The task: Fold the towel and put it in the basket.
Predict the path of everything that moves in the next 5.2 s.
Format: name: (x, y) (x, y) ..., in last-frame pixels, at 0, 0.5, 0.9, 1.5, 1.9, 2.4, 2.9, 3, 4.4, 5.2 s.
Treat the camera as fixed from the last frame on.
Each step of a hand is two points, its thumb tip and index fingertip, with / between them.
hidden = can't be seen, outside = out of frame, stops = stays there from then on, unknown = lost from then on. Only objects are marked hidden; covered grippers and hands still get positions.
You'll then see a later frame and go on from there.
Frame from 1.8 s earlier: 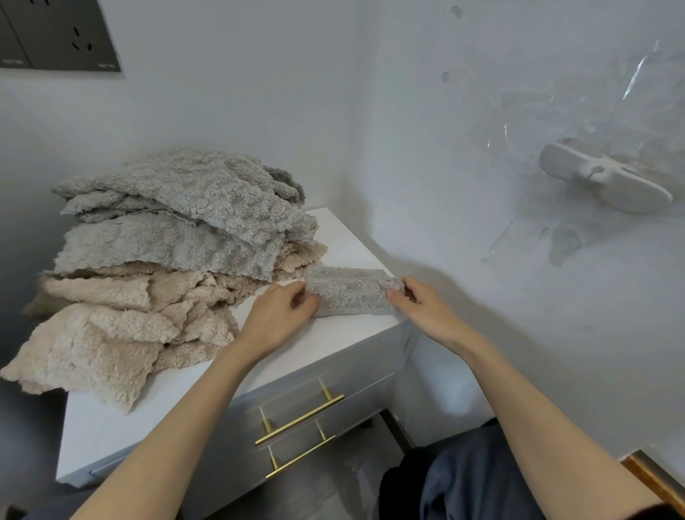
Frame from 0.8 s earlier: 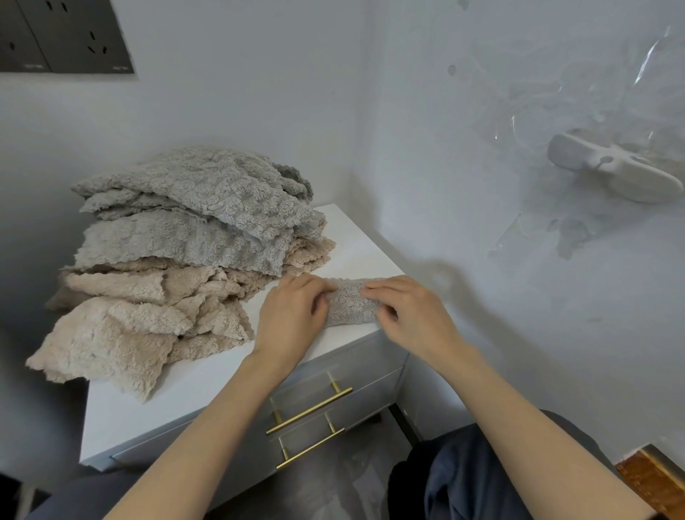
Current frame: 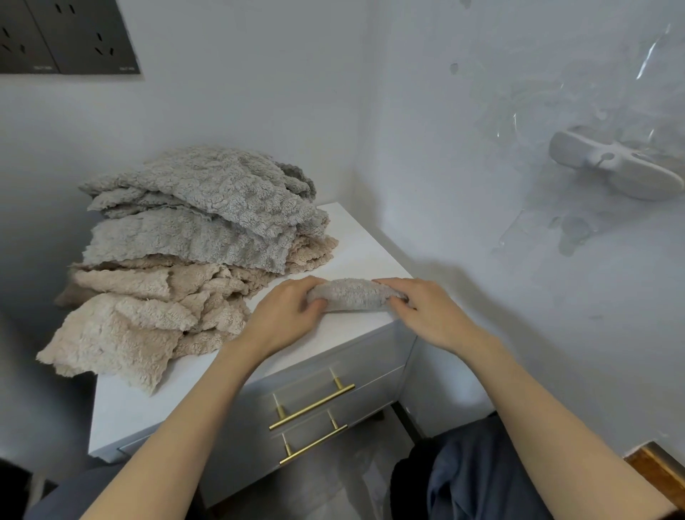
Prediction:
small grey towel: (354, 295) (351, 293) (346, 299) (504, 387) outside outside outside outside outside outside
left hand: (324, 298)/(328, 281) (325, 286)/(309, 299) (324, 297)/(324, 297) (428, 320)/(451, 305) (603, 468)/(582, 411) outside outside outside/(565, 518) (524, 495)/(540, 488) (400, 351)/(414, 327)
right hand: (391, 298)/(371, 279) (375, 288)/(388, 296) (367, 304)/(386, 304) (461, 364)/(431, 331) (596, 515)/(544, 446) outside outside outside outside/(544, 515) (475, 382)/(456, 368)

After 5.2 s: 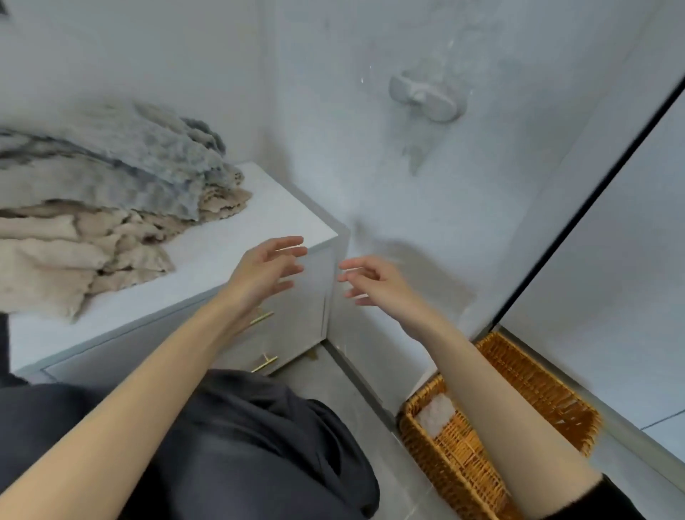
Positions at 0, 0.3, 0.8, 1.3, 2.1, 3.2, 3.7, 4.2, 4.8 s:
small grey towel: (139, 139) (139, 139) (132, 139) (116, 130) (244, 247) (232, 213) (247, 212) (263, 211) (228, 247)
left hand: (292, 256)/(303, 238) (162, 207)/(170, 179) (91, 207)/(92, 181) (122, 207)/(118, 175) (171, 222)/(172, 230) (166, 183)/(140, 163) (201, 196)/(223, 229) (162, 173)/(152, 155) (162, 246)/(116, 176)
right hand: (352, 275)/(339, 268) (268, 209)/(251, 201) (158, 168)/(149, 148) (171, 128)/(165, 125) (274, 219)/(281, 228) (264, 195)/(264, 189) unknown

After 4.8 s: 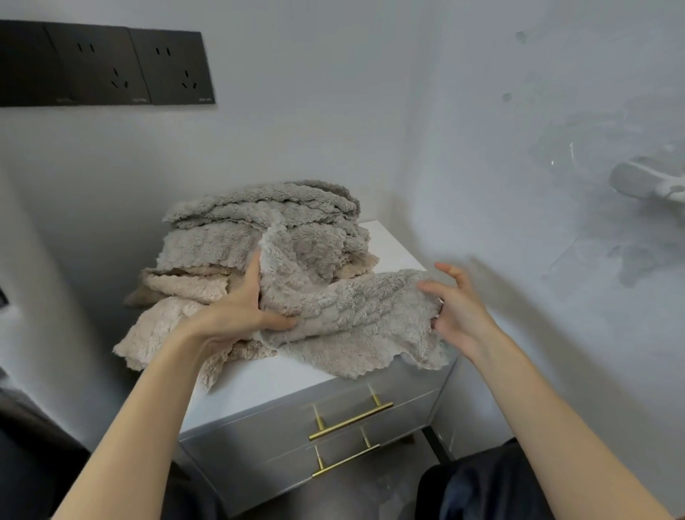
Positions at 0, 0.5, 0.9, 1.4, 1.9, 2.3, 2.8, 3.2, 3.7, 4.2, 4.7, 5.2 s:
small grey towel: (348, 313) (353, 310) (363, 286) (376, 313) (382, 322) (382, 321) (381, 313) (381, 316) (381, 317) (387, 318) (392, 289) (392, 297)
left hand: (303, 327)/(270, 245) (277, 292)/(276, 246) (269, 255)/(266, 264) (301, 260)/(287, 284) (318, 292)/(289, 314) (310, 298)/(294, 318) (303, 278)/(296, 288) (303, 294)/(290, 294) (309, 296)/(289, 318) (350, 331)/(330, 344) (375, 322)/(376, 345) (371, 319)/(375, 303)
right hand: (413, 285)/(430, 265) (434, 272)/(444, 251) (470, 253)/(467, 249) (458, 258)/(455, 261) (452, 283)/(456, 306) (449, 294)/(473, 312) (458, 281)/(469, 293) (456, 296)/(469, 304) (446, 319)/(476, 313) (451, 268)/(438, 252) (426, 229)/(419, 213) (392, 292)/(386, 279)

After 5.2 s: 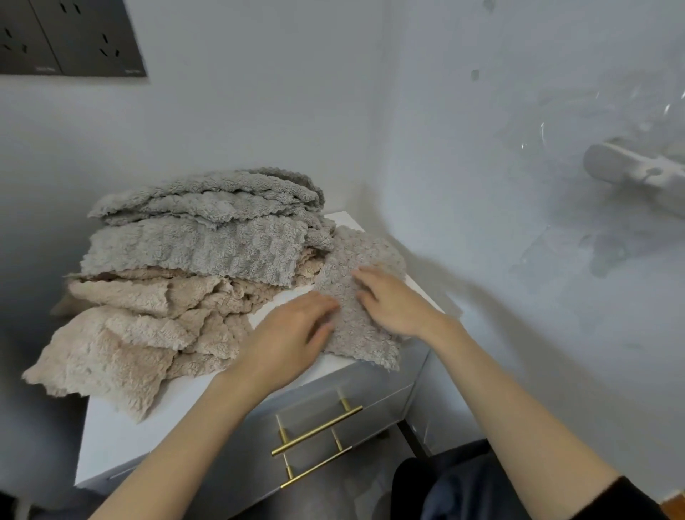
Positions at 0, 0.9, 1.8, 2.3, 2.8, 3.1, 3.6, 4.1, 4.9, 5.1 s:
small grey towel: (359, 295) (356, 294) (369, 288) (371, 287) (370, 288) (370, 289) (376, 291) (372, 284) (376, 286) (376, 288)
left hand: (335, 320)/(340, 303) (293, 338)/(321, 310) (335, 309)/(323, 326) (334, 309)/(320, 338) (335, 306)/(337, 302) (337, 334)/(348, 309) (338, 303)/(332, 314) (340, 293)/(332, 310) (347, 311)/(357, 301) (340, 319)/(352, 292)
right hand: (358, 289)/(353, 275) (382, 349)/(353, 339) (406, 308)/(411, 306) (365, 335)/(350, 301) (409, 341)/(388, 301) (408, 330)/(388, 308) (416, 303)/(417, 309) (388, 319)/(371, 293) (420, 321)/(403, 295) (425, 322)/(403, 307)

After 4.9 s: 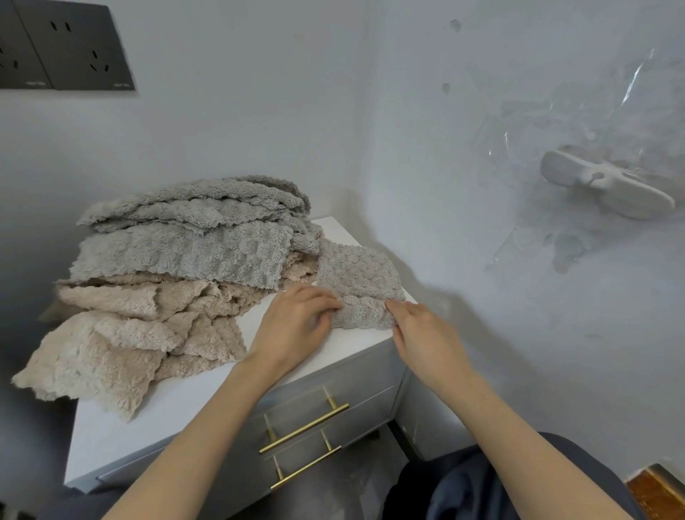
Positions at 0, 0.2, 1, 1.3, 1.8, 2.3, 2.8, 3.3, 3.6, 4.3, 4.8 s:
small grey towel: (360, 287) (360, 289) (354, 300) (359, 296) (356, 299) (361, 300) (359, 303) (350, 303) (354, 301) (359, 311) (354, 310)
left hand: (331, 312)/(341, 301) (325, 320)/(336, 293) (321, 303)/(313, 313) (324, 302)/(315, 310) (315, 315)/(332, 293) (330, 312)/(322, 325) (325, 301)/(304, 329) (325, 293)/(326, 286) (325, 293)/(325, 287) (331, 303)/(321, 319) (331, 297)/(310, 316)
right hand: (402, 320)/(386, 295) (407, 320)/(386, 307) (397, 314)/(376, 288) (361, 328)/(341, 292) (402, 322)/(384, 290) (399, 308)/(394, 301) (398, 296)/(403, 288) (366, 319)/(349, 281) (386, 312)/(378, 278) (391, 303)/(376, 299) (385, 302)/(397, 313)

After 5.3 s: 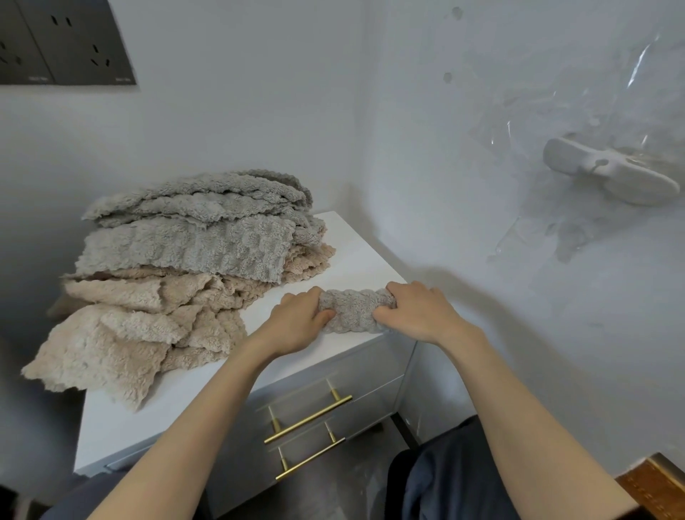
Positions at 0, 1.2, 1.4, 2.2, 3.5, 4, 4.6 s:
small grey towel: (354, 310) outside outside outside outside outside hidden
left hand: (332, 307)/(318, 315) (595, 477)/(569, 438) (614, 513)/(600, 482) (511, 493)/(516, 487) (503, 484)/(514, 482) (476, 426)/(485, 413) (207, 281)/(221, 258)
right hand: (380, 308)/(395, 311) outside/(556, 441) outside/(606, 512) outside outside (534, 516)/(520, 504) (367, 296)/(354, 287)

